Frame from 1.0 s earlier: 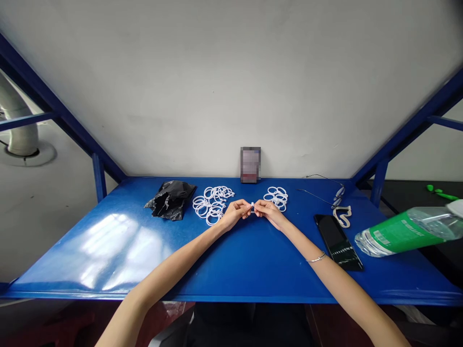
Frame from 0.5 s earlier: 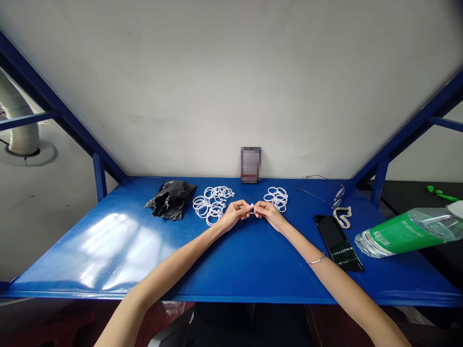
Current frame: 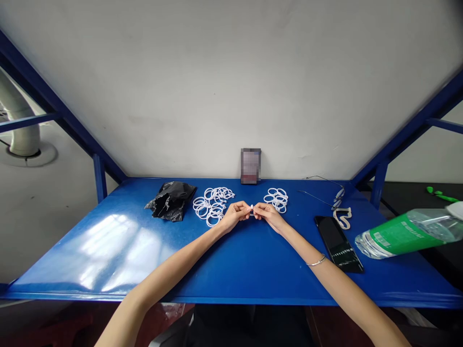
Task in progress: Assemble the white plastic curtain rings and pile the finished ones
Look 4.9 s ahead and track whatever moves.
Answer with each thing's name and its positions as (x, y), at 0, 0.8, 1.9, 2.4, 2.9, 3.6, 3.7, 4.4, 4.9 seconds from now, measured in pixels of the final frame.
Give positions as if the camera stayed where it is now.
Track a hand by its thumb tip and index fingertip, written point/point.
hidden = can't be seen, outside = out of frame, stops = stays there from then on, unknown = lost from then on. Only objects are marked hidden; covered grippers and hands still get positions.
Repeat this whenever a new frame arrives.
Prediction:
white plastic curtain ring: (252, 209) (274, 200) hidden hidden hidden hidden hidden hidden hidden
left hand: (251, 208)/(248, 213) (241, 205)/(246, 203) (250, 217)/(257, 214) (251, 212)/(257, 211) (250, 203)/(250, 205) (250, 203)/(249, 213) (250, 203)/(248, 214) stops
right hand: (253, 209)/(254, 215) (272, 195)/(273, 200) (258, 209)/(250, 204) (255, 212)/(251, 211) (253, 204)/(252, 208) (255, 204)/(254, 210) (254, 204)/(254, 211) stops

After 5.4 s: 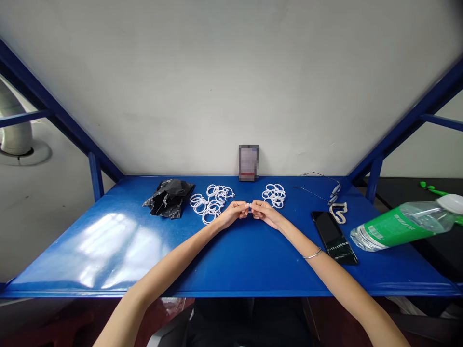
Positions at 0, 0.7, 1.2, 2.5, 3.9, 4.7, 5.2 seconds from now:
white plastic curtain ring: (250, 206) (250, 208) (250, 210) (249, 207) (251, 197) (252, 200) (252, 201)
left hand: (249, 205)/(245, 214) (250, 206)/(246, 216) (250, 209)/(246, 219) (249, 204)/(245, 214) (249, 201)/(248, 199) stops
right hand: (251, 205)/(254, 212) (250, 206)/(255, 214) (251, 209)/(255, 219) (250, 204)/(253, 214) (251, 200)/(247, 204) (251, 204)/(248, 192) (248, 205)/(248, 195)

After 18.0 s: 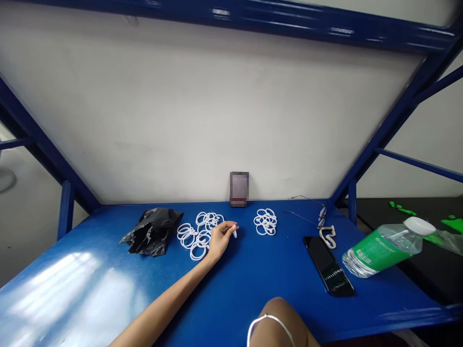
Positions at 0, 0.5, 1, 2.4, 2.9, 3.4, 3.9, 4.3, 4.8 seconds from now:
left hand: (237, 225)/(237, 225) (237, 225)/(237, 225) (235, 224)/(236, 222) (234, 222)/(232, 232) (236, 224)/(234, 233) (239, 228)/(239, 235) (239, 230)/(235, 238) (238, 230)/(236, 238) (239, 233)/(234, 241)

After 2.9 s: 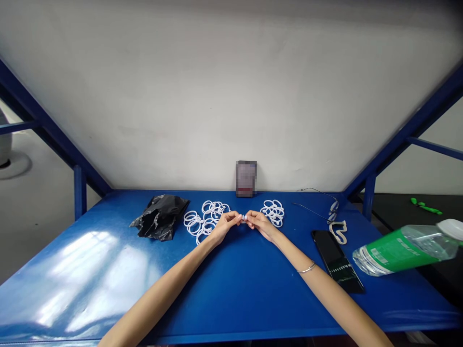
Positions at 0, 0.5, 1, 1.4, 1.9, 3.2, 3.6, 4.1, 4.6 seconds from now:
white plastic curtain ring: (243, 219) (245, 220) (245, 222) (244, 224) (245, 225) (244, 233) (244, 235) stops
left hand: (242, 215)/(240, 224) (245, 219)/(245, 226) (245, 222)/(242, 229) (244, 222)/(242, 228) (245, 224)/(240, 232) (247, 234)/(241, 239) (246, 237)/(242, 241) (245, 240)/(242, 243) (246, 242)/(242, 243)
right hand: (246, 217)/(246, 220) (247, 219)/(250, 222) (246, 222)/(251, 224) (245, 221)/(247, 227) (245, 224)/(247, 228) (245, 234)/(247, 236) (246, 237)/(247, 238) (246, 239)/(247, 240) (246, 241)/(247, 241)

